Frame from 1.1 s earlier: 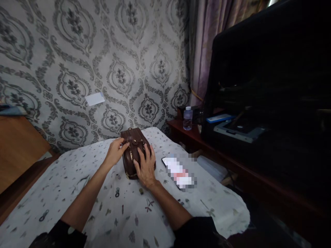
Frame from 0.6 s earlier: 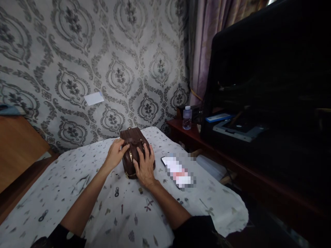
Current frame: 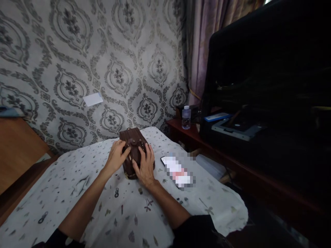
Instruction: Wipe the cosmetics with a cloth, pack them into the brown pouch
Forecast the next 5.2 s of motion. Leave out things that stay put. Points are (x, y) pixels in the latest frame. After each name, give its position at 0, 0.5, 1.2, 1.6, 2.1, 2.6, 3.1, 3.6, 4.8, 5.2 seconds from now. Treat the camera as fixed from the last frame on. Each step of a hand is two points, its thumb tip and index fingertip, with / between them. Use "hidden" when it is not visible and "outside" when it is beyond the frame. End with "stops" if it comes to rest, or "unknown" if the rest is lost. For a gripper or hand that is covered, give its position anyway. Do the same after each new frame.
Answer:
left hand: (130, 146)/(127, 150) (140, 141)/(140, 140) (141, 141)/(138, 146) (135, 143)/(134, 142) (129, 148)/(125, 153) (129, 149)/(125, 155) (130, 152)/(127, 157) (131, 149)/(131, 150) (142, 144)/(141, 147) (135, 147)/(134, 145)
right hand: (135, 159)/(139, 146) (142, 153)/(150, 147) (143, 153)/(150, 147) (137, 155)/(150, 147) (135, 157)/(149, 147) (134, 157)/(149, 147) (133, 158)/(148, 146) (143, 155)/(148, 146) (142, 155)/(148, 146) (137, 157)/(148, 145)

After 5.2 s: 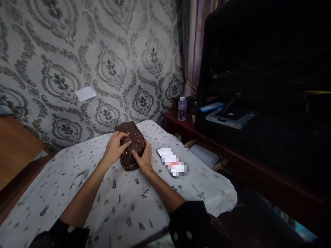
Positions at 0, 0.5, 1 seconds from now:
left hand: (129, 140)/(129, 139) (122, 146)/(120, 152) (123, 151)/(123, 156)

